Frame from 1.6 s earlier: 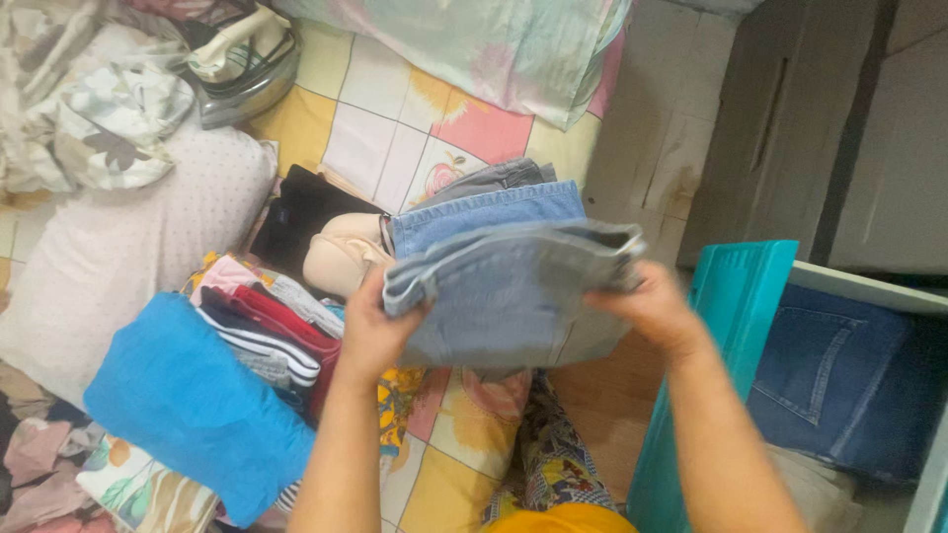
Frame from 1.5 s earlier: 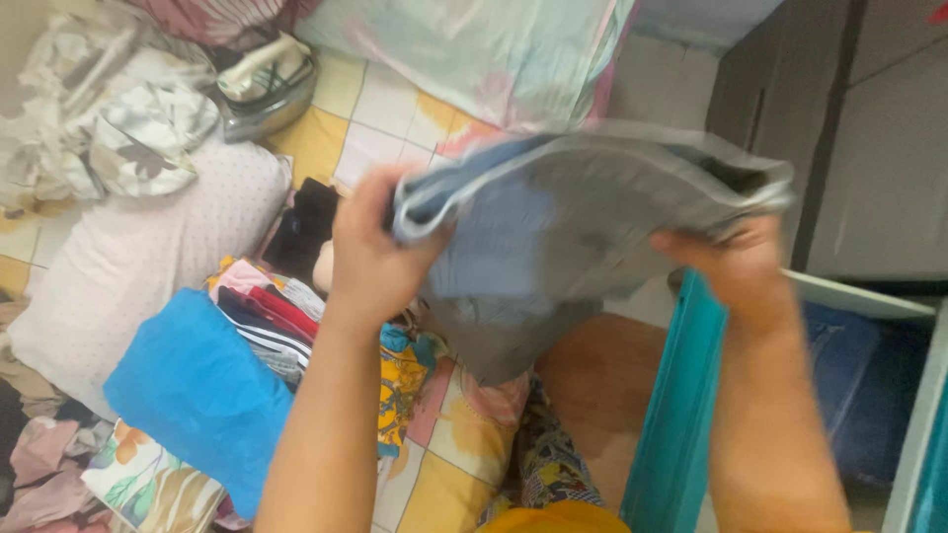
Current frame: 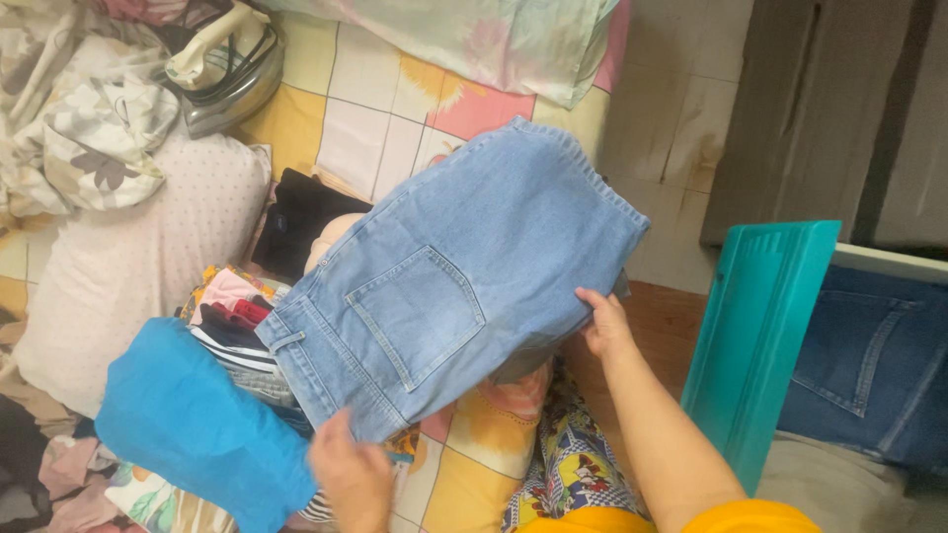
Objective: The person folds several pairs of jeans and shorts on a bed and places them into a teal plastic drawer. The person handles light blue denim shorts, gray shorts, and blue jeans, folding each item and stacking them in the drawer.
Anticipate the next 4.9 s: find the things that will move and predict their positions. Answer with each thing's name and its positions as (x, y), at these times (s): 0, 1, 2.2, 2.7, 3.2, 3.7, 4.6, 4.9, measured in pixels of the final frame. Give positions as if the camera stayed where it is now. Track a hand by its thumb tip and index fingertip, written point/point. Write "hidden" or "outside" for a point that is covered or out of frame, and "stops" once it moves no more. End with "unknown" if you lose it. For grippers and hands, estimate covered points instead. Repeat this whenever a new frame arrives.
light blue denim shorts: (459, 278) (424, 260) (443, 275) (442, 261) (471, 238) (510, 224) (428, 245) (397, 264)
left hand: (374, 440)/(352, 412) (464, 300)/(457, 303) (495, 289)/(484, 296) (541, 288)/(534, 246) (524, 308)/(514, 264) (537, 302)/(531, 258) (540, 302)/(463, 277) (467, 315)/(464, 337)
right hand: (580, 290)/(584, 281) (557, 212)/(607, 200) (603, 207)/(613, 204) (594, 214)/(604, 191) (625, 198)/(636, 168) (678, 213)/(698, 180) (467, 318)/(463, 247) (363, 389)/(342, 350)

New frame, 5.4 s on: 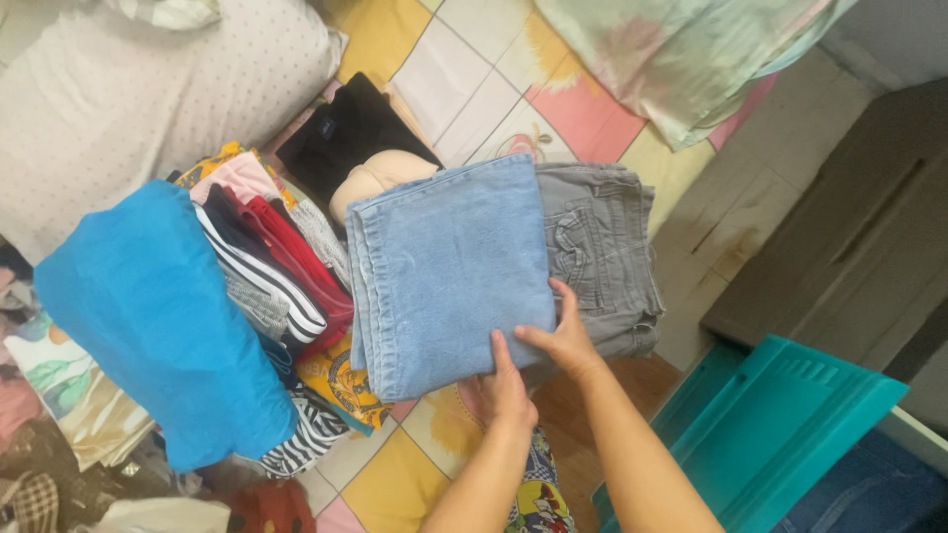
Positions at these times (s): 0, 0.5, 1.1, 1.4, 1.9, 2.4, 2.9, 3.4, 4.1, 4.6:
light blue denim shorts: (452, 274) (493, 330) outside outside outside outside outside outside outside outside
left hand: (492, 335)/(471, 342) (479, 391)/(494, 378) outside outside outside/(769, 527) outside outside outside outside outside
right hand: (519, 331)/(552, 283) (525, 399)/(544, 377) outside outside outside outside outside outside outside outside

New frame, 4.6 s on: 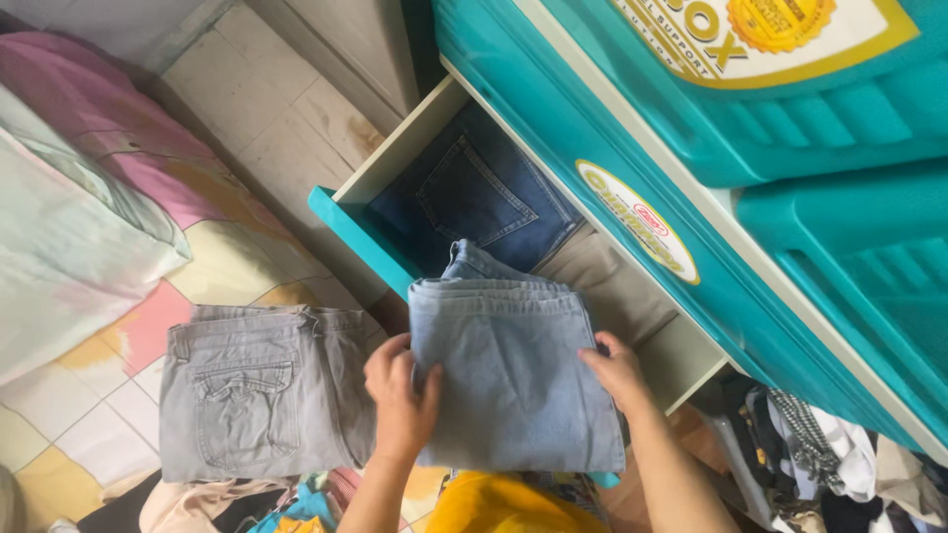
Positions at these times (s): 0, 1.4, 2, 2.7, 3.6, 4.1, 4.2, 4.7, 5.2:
light blue denim shorts: (511, 370) (528, 351) (559, 320) (572, 306) (581, 329) (482, 383) (483, 380) (493, 364) (398, 436)
left hand: (442, 374)/(419, 351) (482, 273)/(457, 255) (506, 342)/(462, 297) (559, 358)/(530, 356) (588, 376)/(572, 347) (422, 421)/(403, 394) (437, 432)/(406, 401) (450, 425)/(420, 405) outside/(325, 522)
right hand: (582, 352)/(591, 336) (589, 360)/(583, 364) (618, 287)/(634, 264) (657, 269)/(668, 246) (635, 293)/(636, 276) (564, 391)/(561, 377) (566, 387)/(554, 382) (578, 370)/(567, 363) (526, 419)/(499, 371)

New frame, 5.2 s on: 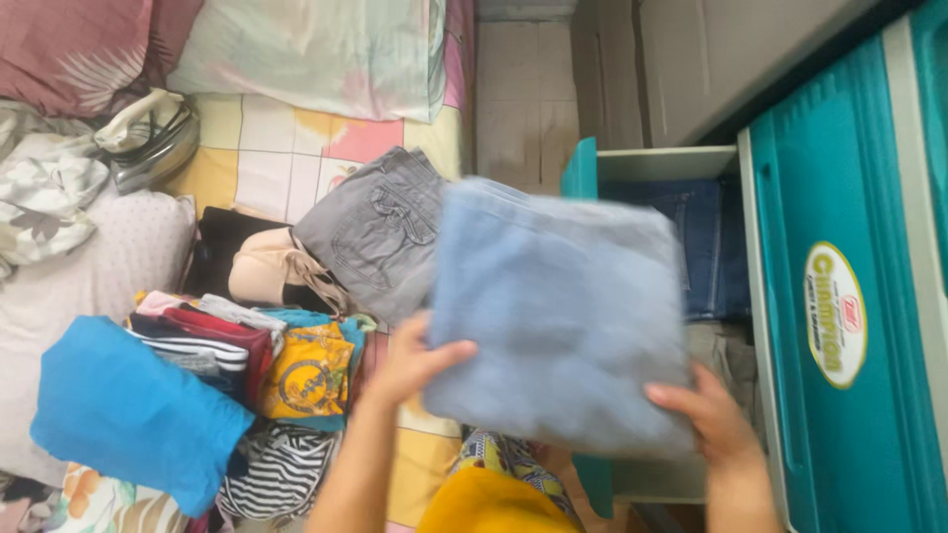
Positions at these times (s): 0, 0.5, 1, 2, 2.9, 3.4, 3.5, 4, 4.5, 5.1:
light blue denim shorts: (560, 318) (359, 246) (363, 244) (418, 310) (419, 311) (417, 311) (416, 307) (425, 298) (423, 308) (391, 275)
left hand: (469, 348)/(466, 321) (339, 292)/(314, 297) (357, 333)/(358, 310) (408, 389)/(361, 389) (348, 413)/(357, 400) (361, 419)/(346, 424) (382, 423)/(359, 429) (437, 418)/(411, 387) (405, 409)/(414, 393) (385, 379)/(386, 363)
right hand: (655, 391)/(643, 351) (451, 252)/(459, 232) (470, 231)/(480, 241) (509, 391)/(513, 377) (526, 386)/(528, 372) (523, 386)/(526, 375) (520, 393)/(525, 381) (518, 408)/(525, 390) (513, 412)/(531, 376) (494, 284)/(483, 280)

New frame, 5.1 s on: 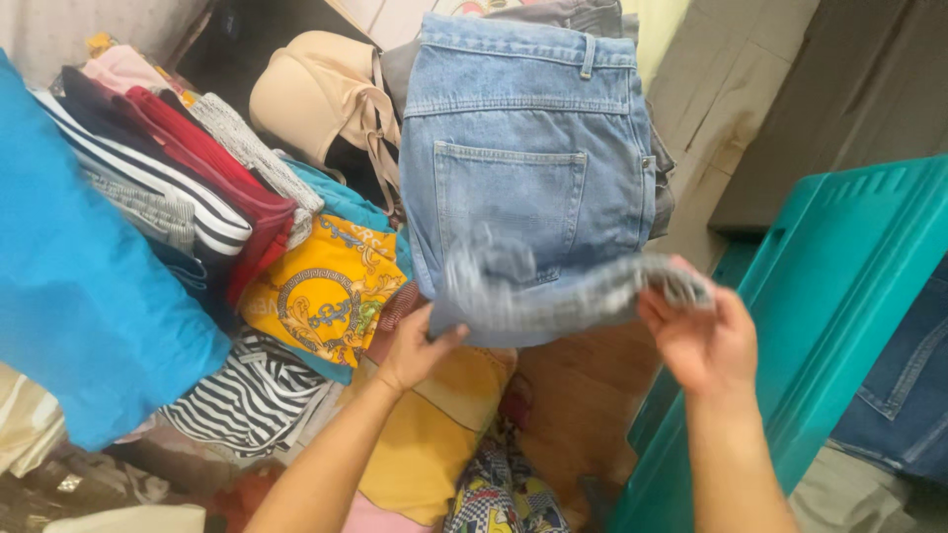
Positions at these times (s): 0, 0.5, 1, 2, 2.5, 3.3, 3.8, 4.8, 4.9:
light blue denim shorts: (530, 192) (525, 195) (524, 214) outside (919, 421) outside (886, 483) (852, 481) (877, 471)
left hand: (453, 338)/(461, 314) (443, 292)/(435, 296) (447, 320)/(445, 303) outside (865, 477)/(818, 356) outside outside/(943, 516) outside outside
right hand: (704, 291)/(673, 268) (631, 292)/(641, 300) (622, 317)/(648, 290) outside/(939, 464) outside outside (794, 512)/(760, 466) (814, 488)/(785, 453) (819, 499)/(790, 465)

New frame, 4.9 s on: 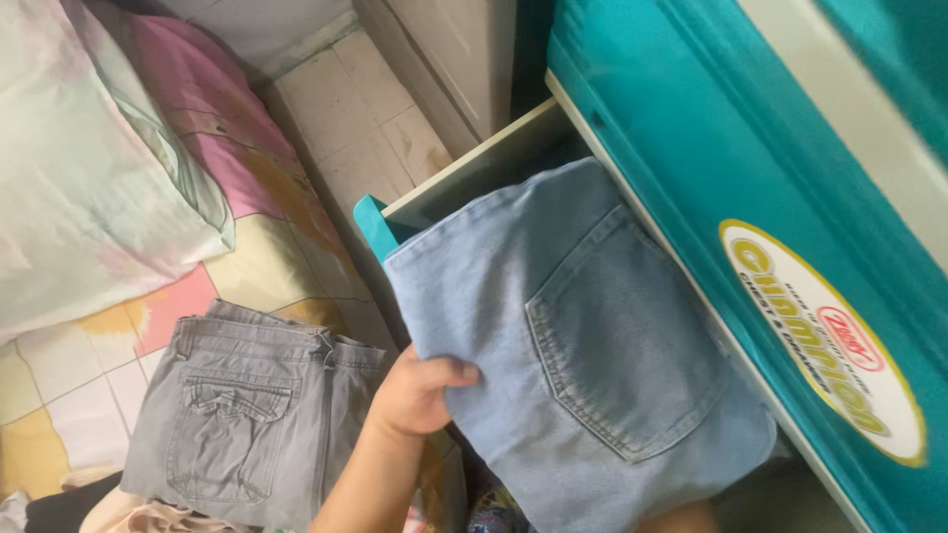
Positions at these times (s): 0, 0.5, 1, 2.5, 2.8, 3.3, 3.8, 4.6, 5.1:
light blue denim shorts: (581, 355) (579, 323) (575, 276) (353, 498) outside outside outside (250, 426) (247, 438)
left hand: (462, 378)/(486, 324) (478, 320)/(491, 271) (488, 272)/(464, 245) outside outside outside outside (253, 521)/(224, 515) (338, 479)/(314, 434)
right hand: (649, 363)/(628, 350) (683, 276)/(669, 269) (760, 290)/(761, 287) (564, 387)/(533, 356) outside/(141, 472) outside outside (374, 379)/(379, 347) (381, 354)/(403, 342)

